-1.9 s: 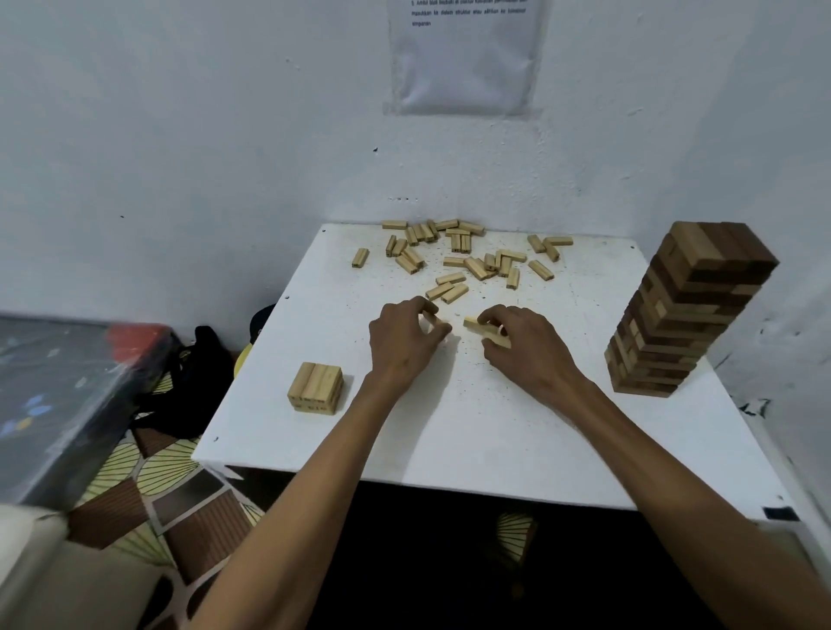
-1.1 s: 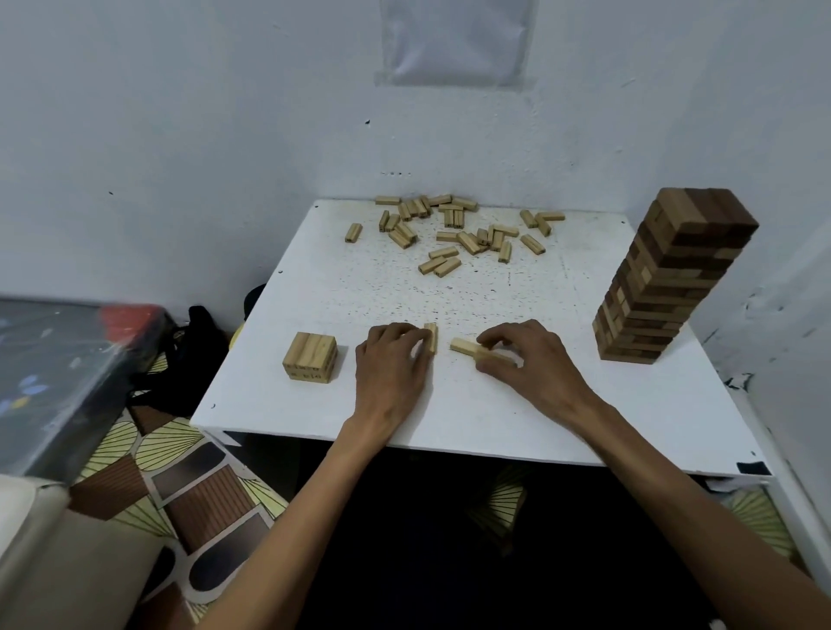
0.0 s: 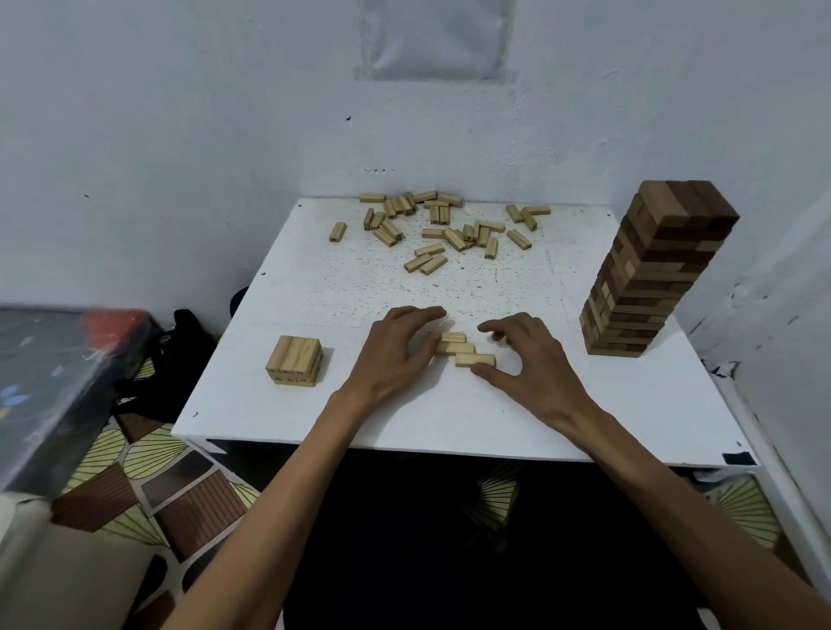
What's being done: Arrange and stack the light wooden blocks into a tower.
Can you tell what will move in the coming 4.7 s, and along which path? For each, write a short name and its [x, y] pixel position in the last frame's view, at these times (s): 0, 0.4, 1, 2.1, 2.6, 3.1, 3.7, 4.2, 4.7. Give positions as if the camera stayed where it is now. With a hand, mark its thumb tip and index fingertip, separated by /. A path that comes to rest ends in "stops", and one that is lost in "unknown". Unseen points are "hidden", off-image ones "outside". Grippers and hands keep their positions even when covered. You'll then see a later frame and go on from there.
left hand: [437, 331]/[445, 313] [457, 361]/[448, 332] [447, 360]/[445, 345] [454, 363]/[450, 333] [451, 366]/[447, 350] [452, 363]/[444, 331] [445, 361]/[440, 347] [451, 366]/[454, 348] [447, 374]/[449, 348]
right hand: [477, 366]/[480, 331] [475, 362]/[465, 327] [472, 362]/[464, 333] [473, 362]/[465, 334] [472, 364]/[465, 332] [472, 363]/[466, 331] [472, 364]/[464, 335] [472, 364]/[465, 332] [471, 373]/[466, 352]

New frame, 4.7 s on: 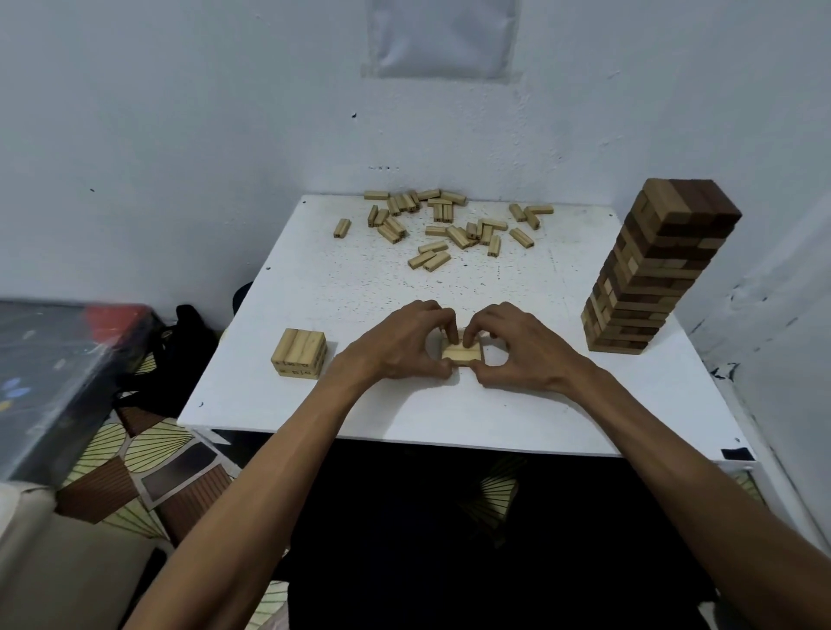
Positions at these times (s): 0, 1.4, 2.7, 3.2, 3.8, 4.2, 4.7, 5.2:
light wooden block: [462, 343] [296, 333] stops
light wooden block: [462, 351] [295, 342] stops
light wooden block: [462, 359] [293, 351] stops
left hand: [450, 368]/[452, 342] [273, 361]/[291, 332] [274, 364]/[290, 334] [273, 361]/[290, 328] [272, 361]/[289, 321] [272, 359]/[289, 318] [233, 299]/[281, 294] [230, 287]/[285, 278]
right hand: [474, 368]/[469, 346] [299, 365]/[305, 335] [301, 366]/[304, 336] [301, 365]/[303, 333] [299, 366]/[299, 316] [298, 365]/[300, 316] [331, 319]/[324, 307] [331, 294]/[336, 277]

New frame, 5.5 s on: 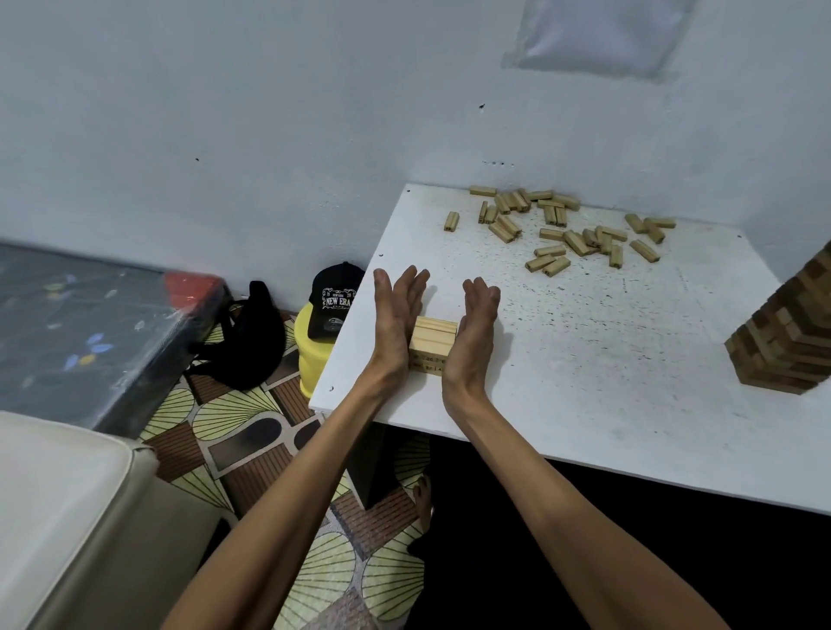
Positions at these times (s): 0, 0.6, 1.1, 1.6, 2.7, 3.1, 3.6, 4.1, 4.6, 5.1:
left hand: [382, 273]/[416, 267] [391, 273]/[433, 272] [373, 278]/[413, 277] [399, 275]/[433, 277] [413, 351]/[422, 310] [413, 353]/[421, 312] [412, 353]/[419, 316] [416, 312]/[420, 288] [516, 287]/[511, 264] [540, 264]/[536, 245]
right hand: [489, 291]/[476, 274] [482, 289]/[465, 274] [493, 292]/[470, 284] [464, 295]/[463, 283] [444, 357]/[450, 315] [444, 358]/[448, 323] [443, 357]/[448, 328] [470, 326]/[475, 296] [553, 305]/[560, 269] [570, 279]/[574, 258]

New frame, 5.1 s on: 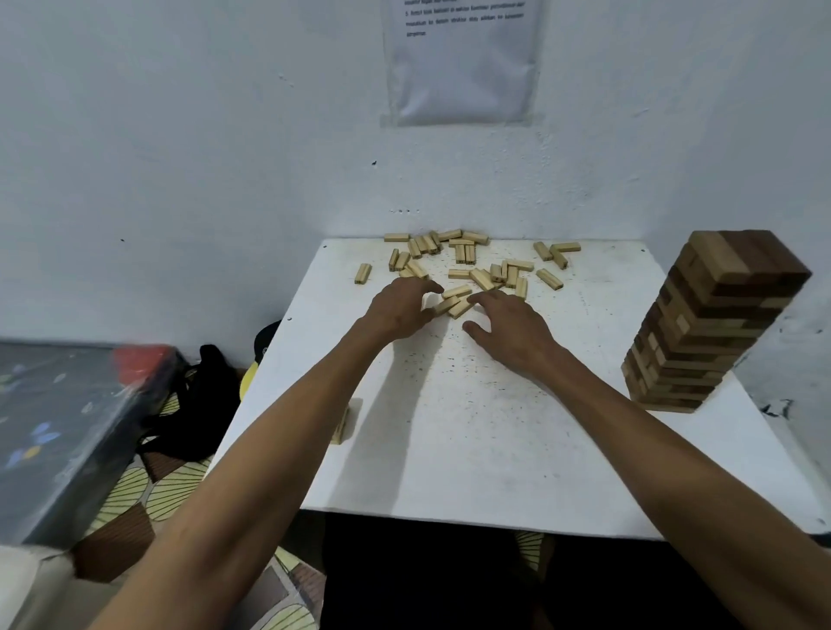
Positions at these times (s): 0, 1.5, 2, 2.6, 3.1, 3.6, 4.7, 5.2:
light wooden block: [456, 291] [472, 406] [469, 412] [461, 400] [462, 414] [465, 420] [377, 391] [307, 391]
light wooden block: [444, 305] [463, 431] [456, 439] [469, 410] [475, 419] [479, 421] [388, 392] [317, 392]
light wooden block: [460, 308] [509, 436] [504, 440] [481, 418] [487, 421] [492, 421] [407, 390] [336, 392]
left hand: [440, 309]/[438, 289] [473, 438]/[457, 421] [448, 450]/[444, 436] [444, 415]/[453, 414] [462, 444]/[464, 388] [476, 440]/[472, 409] [382, 414]/[381, 394] [309, 411]/[310, 392]
right hand: [467, 321]/[473, 298] [507, 453]/[514, 440] [521, 447]/[505, 425] [499, 423]/[492, 410] [490, 454]/[493, 411] [489, 444]/[489, 416] [397, 415]/[403, 390] [320, 413]/[330, 390]

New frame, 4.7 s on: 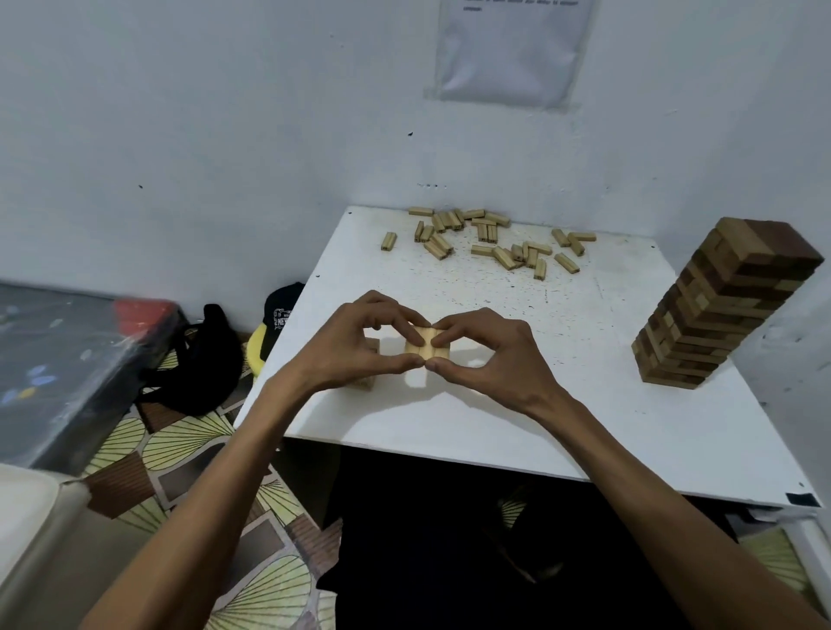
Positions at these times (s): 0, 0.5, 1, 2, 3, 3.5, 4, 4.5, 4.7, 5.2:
light wooden block: [414, 342] [344, 337] [335, 341] stops
light wooden block: [427, 342] [357, 338] [348, 343] stops
light wooden block: [441, 343] [370, 341] [363, 345] stops
left hand: [419, 361]/[420, 342] [347, 355]/[350, 337] [337, 360]/[339, 304] [339, 363]/[343, 306] [338, 366]/[337, 307] [338, 367]/[339, 310] [336, 367]/[338, 313] [328, 338]/[340, 310] [322, 321]/[342, 306] [388, 308]/[389, 283]
right hand: [434, 363]/[441, 341] [358, 357]/[368, 338] [347, 364]/[365, 323] [350, 368]/[364, 328] [349, 370]/[366, 321] [351, 368]/[366, 323] [352, 367]/[367, 324] [359, 364]/[375, 316] [367, 348]/[373, 314] [423, 329]/[431, 291]

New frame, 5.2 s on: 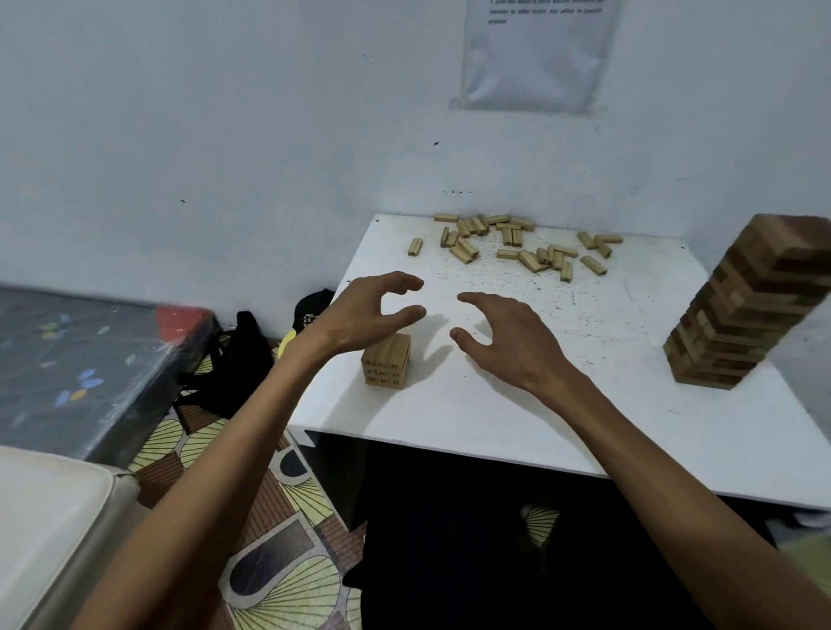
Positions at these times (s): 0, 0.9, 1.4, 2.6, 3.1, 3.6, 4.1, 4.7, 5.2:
light wooden block: [508, 253] [508, 253] [516, 256] [529, 349] [529, 355] [526, 352] [535, 351] [541, 352] [545, 348]
light wooden block: [530, 261] [530, 261] [531, 261] [540, 359] [537, 363] [536, 361] [540, 360] [544, 361] [547, 358]
light wooden block: [566, 270] [572, 270] [572, 276] [573, 377] [558, 369] [547, 369] stops
left hand: [422, 308]/[422, 285] [531, 265]/[519, 242] [546, 262]/[523, 254] [530, 335]/[518, 331] [522, 343]/[527, 352] [542, 375]/[522, 349] [532, 375]/[523, 355] [537, 373]/[534, 357] [540, 374]/[535, 352]
right hand: [456, 328]/[463, 292] [561, 281]/[570, 262] [571, 280]/[570, 273] [585, 385]/[570, 370] [565, 378]/[555, 359] [560, 372]/[541, 339] [557, 373]/[541, 347] [554, 372]/[542, 346] [562, 375]/[555, 351]

